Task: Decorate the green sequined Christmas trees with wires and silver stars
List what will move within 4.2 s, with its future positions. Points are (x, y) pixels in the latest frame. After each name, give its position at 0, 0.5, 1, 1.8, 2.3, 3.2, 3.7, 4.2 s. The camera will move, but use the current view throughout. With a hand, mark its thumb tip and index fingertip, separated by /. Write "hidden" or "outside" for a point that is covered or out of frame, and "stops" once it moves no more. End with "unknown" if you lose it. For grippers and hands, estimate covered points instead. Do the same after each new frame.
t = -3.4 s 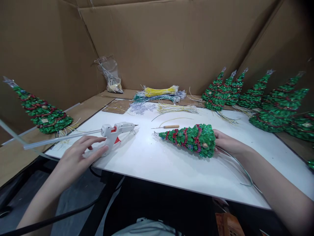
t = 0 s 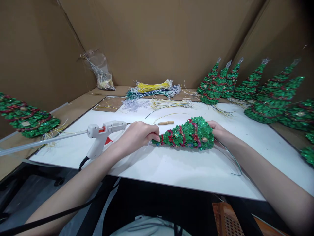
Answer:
right hand: (196, 134)/(194, 135) (198, 133)/(195, 133) (201, 135)/(197, 132) (199, 133)/(194, 129) (198, 135)/(196, 129) (200, 131)/(199, 132) (199, 130)/(199, 134) (199, 131)/(197, 132)

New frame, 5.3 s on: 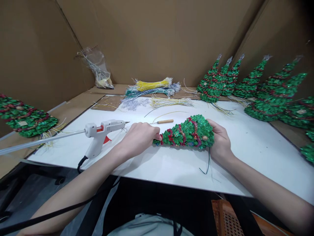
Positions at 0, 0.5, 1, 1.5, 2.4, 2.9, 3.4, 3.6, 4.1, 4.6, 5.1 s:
left hand: (150, 135)/(153, 141) (155, 135)/(152, 142) (155, 135)/(152, 142) (154, 136)/(152, 142) (147, 137)/(152, 141) (154, 136)/(151, 142) (160, 126)/(157, 132) (166, 118)/(160, 127) (165, 116)/(163, 110) unknown
right hand: (200, 128)/(205, 135) (199, 129)/(205, 135) (200, 131)/(205, 135) (200, 128)/(205, 134) (201, 128)/(208, 136) (201, 125)/(208, 135) (206, 121)/(208, 132) (207, 117)/(206, 125) (209, 97)/(202, 101) (200, 108)/(188, 114) (202, 107)/(189, 114)

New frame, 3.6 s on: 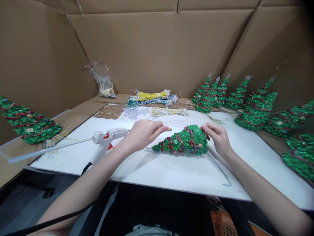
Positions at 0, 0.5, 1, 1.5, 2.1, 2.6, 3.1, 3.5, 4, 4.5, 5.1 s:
thin green and white wire: (165, 115) (165, 115) (165, 115) (165, 115) (165, 115) (171, 116) (176, 117) (178, 118) (179, 119) (182, 109) (183, 115)
left hand: (167, 127)/(161, 135) (164, 125)/(163, 119) unknown
right hand: (202, 127)/(201, 134) (202, 110)/(197, 113) (195, 119)/(185, 124) (197, 118)/(186, 124) (204, 113)/(193, 120) (206, 113)/(196, 119) (205, 114)/(197, 120) (200, 121)/(198, 120) (197, 118)/(197, 120) (205, 111)/(206, 112) (203, 114)/(203, 116)

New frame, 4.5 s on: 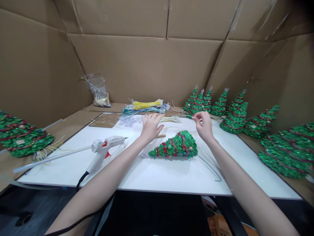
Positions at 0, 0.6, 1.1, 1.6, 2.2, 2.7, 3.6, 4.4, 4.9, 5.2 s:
green sequined Christmas tree: (176, 146) (176, 146) (176, 146) (176, 146) (176, 146) (176, 146) (177, 146) (180, 152) (182, 153) (182, 154)
thin green and white wire: (174, 117) (174, 121) (175, 123) (175, 127) (175, 128) (178, 126) (171, 97) (152, 113) (152, 117) (143, 121)
left hand: (162, 124)/(164, 117) (169, 125)/(171, 124) (172, 127)/(172, 129) (171, 128)/(172, 131) (169, 128)/(169, 132) (167, 130)/(166, 133) (160, 113)/(160, 119) (156, 121)/(157, 139) (161, 145)/(156, 151) (156, 150)/(154, 151)
right hand: (194, 117)/(195, 119) (192, 120)/(193, 122) (192, 121)/(189, 126) (189, 124)/(188, 131) (188, 125)/(189, 131) (193, 121)/(194, 128) (190, 129)/(183, 136) (200, 164)/(186, 137) (201, 168)/(190, 140) (198, 160)/(190, 135)

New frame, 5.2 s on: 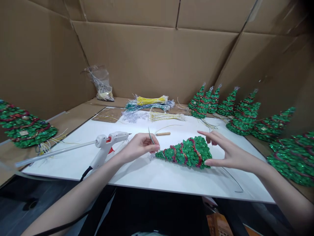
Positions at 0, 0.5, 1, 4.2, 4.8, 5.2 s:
green sequined Christmas tree: (187, 153) (189, 157) (192, 160) (191, 158) (184, 150) (184, 148)
thin green and white wire: (149, 118) (129, 131) (132, 138) (116, 176) (116, 173) (119, 177)
left hand: (162, 148)/(159, 149) (159, 156)/(156, 154) (160, 158)/(157, 159) (159, 160)/(160, 162) (153, 150)/(153, 153) (154, 149)/(153, 154)
right hand: (205, 161)/(197, 134) (208, 168)/(199, 138) (211, 175)/(205, 142) (210, 171)/(204, 168) (209, 165)/(192, 155) (205, 161)/(199, 157)

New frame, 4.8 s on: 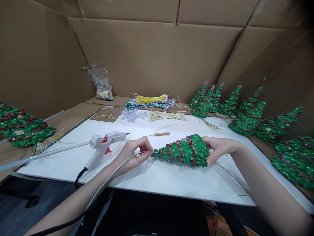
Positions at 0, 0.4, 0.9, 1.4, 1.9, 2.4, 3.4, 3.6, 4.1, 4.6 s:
thin green and white wire: (111, 176) (114, 180) (114, 182) (115, 181) (113, 180) (115, 172) (119, 166) (116, 171) (113, 174) (122, 167)
left hand: (151, 151)/(151, 154) (151, 151)/(150, 155) (152, 151)/(151, 156) (152, 152)/(152, 156) (154, 153)/(150, 155) (155, 148)/(158, 148) (155, 149)/(155, 149) (154, 149)/(155, 150) (151, 149)/(152, 152) (160, 149)/(152, 150)
right hand: (209, 168)/(192, 157) (206, 164)/(200, 159) (216, 162)/(209, 160) (207, 156)/(206, 159) (204, 151)/(205, 157) (213, 154)/(208, 157) (204, 149)/(205, 155) unknown

